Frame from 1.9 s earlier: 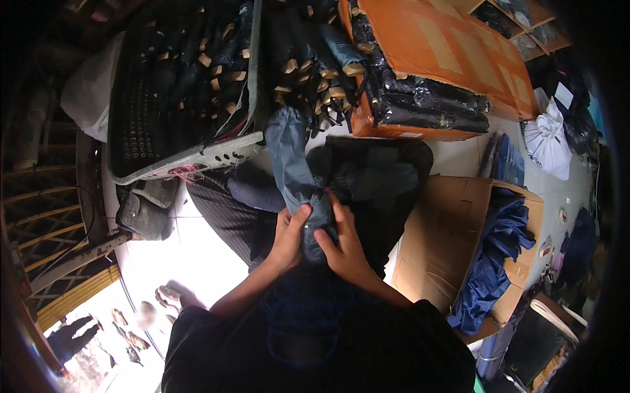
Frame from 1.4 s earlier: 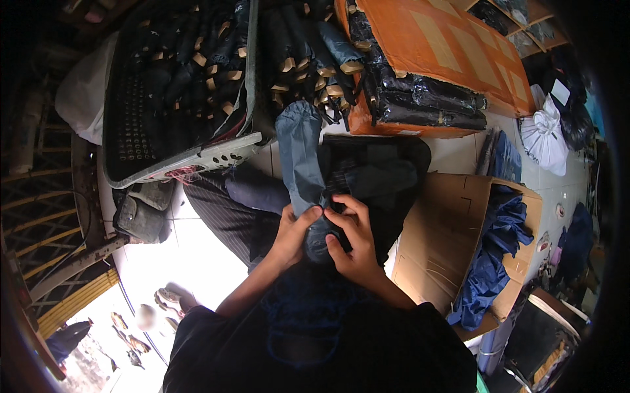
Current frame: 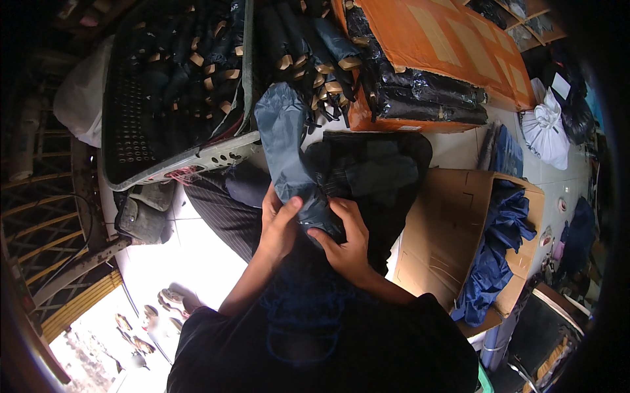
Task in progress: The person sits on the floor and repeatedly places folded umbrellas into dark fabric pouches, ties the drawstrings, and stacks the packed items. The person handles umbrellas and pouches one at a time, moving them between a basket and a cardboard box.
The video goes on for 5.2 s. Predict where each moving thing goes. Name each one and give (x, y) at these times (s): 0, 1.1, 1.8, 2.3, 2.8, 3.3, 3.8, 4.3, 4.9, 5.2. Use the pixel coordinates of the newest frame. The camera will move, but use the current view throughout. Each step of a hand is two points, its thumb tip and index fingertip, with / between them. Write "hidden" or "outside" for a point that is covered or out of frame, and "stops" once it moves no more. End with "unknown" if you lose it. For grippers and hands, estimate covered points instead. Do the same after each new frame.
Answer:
blue-grey fabric pouch: (291, 159) (279, 151) (293, 151) (292, 150) (295, 149) (302, 141) (322, 130) stops
folded dark umbrella with tan handle: (317, 214) (313, 198) (316, 197) (313, 193) (314, 194) (320, 191) (329, 181) (329, 178) stops
left hand: (300, 200)/(300, 178) (304, 187)/(303, 170) (309, 192)/(318, 153) (304, 171)/(316, 146) (303, 170)/(314, 147) (306, 195)/(312, 181) (319, 178)/(323, 169) (322, 187)/(324, 180) (319, 180)/(322, 169) (320, 186)/(325, 180)
right hand: (310, 231)/(329, 199) (309, 219)/(324, 191) (334, 193)/(317, 174) (320, 204)/(317, 163) (324, 207)/(318, 168) (312, 207)/(324, 168) (331, 192)/(335, 173) (330, 183)/(336, 170) stops

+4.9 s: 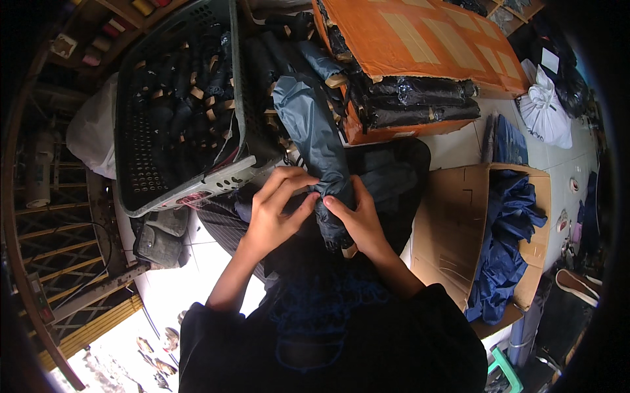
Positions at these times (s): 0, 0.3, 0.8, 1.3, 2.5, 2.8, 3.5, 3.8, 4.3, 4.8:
blue-grey fabric pouch: (317, 145) (313, 146) (324, 140) (289, 146) (277, 155) (284, 165) (284, 157) (275, 152) (298, 176) (267, 160)
folded dark umbrella with tan handle: (328, 189) (328, 189) (332, 180) (306, 179) (291, 173) (295, 180) (292, 173) (286, 166) (302, 182) (274, 166)
left hand: (313, 195)/(313, 184) (315, 201)/(317, 194) (320, 196)/(318, 182) (324, 169)/(326, 160) (332, 190)/(322, 170) (331, 203)/(332, 185) (326, 192)/(325, 172) (324, 180)/(323, 167) (343, 206)/(339, 188) (267, 178)/(303, 156)
right hand: (325, 197)/(332, 185) (325, 201)/(334, 188) (339, 187)/(345, 174) (329, 194)/(309, 202) (341, 210)/(319, 211) (335, 212)/(317, 208) (323, 213)/(309, 190) (376, 195)/(336, 178) (388, 181)/(345, 172) (330, 195)/(313, 208)

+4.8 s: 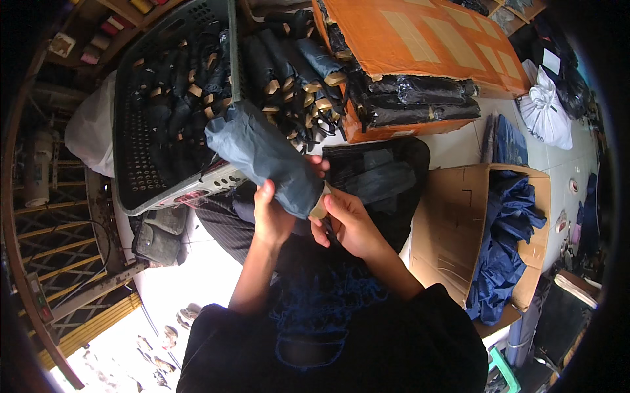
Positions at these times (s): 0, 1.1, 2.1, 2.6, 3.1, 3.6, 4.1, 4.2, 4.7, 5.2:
blue-grey fabric pouch: (266, 159) (306, 165) (307, 51) stops
folded dark umbrella with tan handle: (273, 165) (309, 169) (310, 56) stops
dark blue-grey fabric pouch: hidden hidden (316, 175) (305, 201) (282, 216) (276, 225) (275, 232) (273, 219) (293, 199) (284, 194)
left hand: (265, 178)/(302, 155) (299, 163)/(304, 160) (326, 202)/(324, 183) (286, 184)/(284, 201) (265, 194)/(267, 209) (284, 215)/(267, 213) (263, 202)/(255, 202) (259, 197)/(260, 199) (257, 197)/(270, 193) (270, 195)/(275, 205)
right hand: (328, 194)/(312, 207) (342, 200)/(346, 197) (343, 103)/(347, 89) (317, 182)/(316, 174) (295, 196)/(299, 190) (291, 217)/(296, 208) (277, 208)/(286, 197) (278, 197)/(283, 185) (303, 175)/(309, 179) (298, 196)/(303, 197)

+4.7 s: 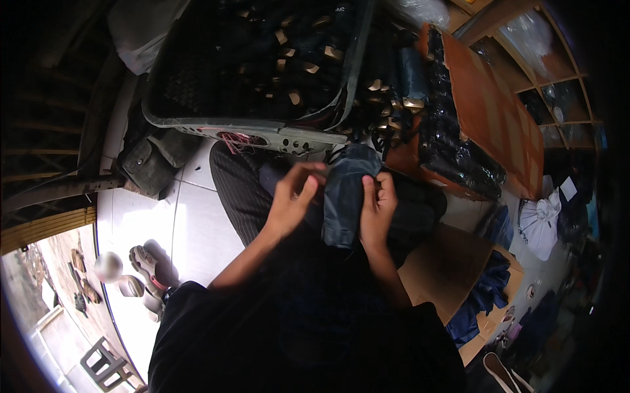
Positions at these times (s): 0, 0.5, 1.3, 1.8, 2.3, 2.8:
dark blue-grey fabric pouch: (346, 195) (335, 184) (359, 185) (361, 188) (355, 136) (360, 208)
folded dark umbrella with white lettering: hidden hidden hidden (234, 68) (380, 183) (385, 227)
left hand: (319, 175)/(325, 177) (324, 179)/(319, 190) (236, 93)/(252, 92) (216, 84)/(220, 59) (371, 210)/(355, 173) (343, 210)/(353, 196)
right hand: (364, 177)/(366, 183) (348, 193)/(348, 195) (356, 197)/(350, 198) (372, 187)/(380, 168) (397, 221)/(366, 156) (395, 228)/(378, 208)

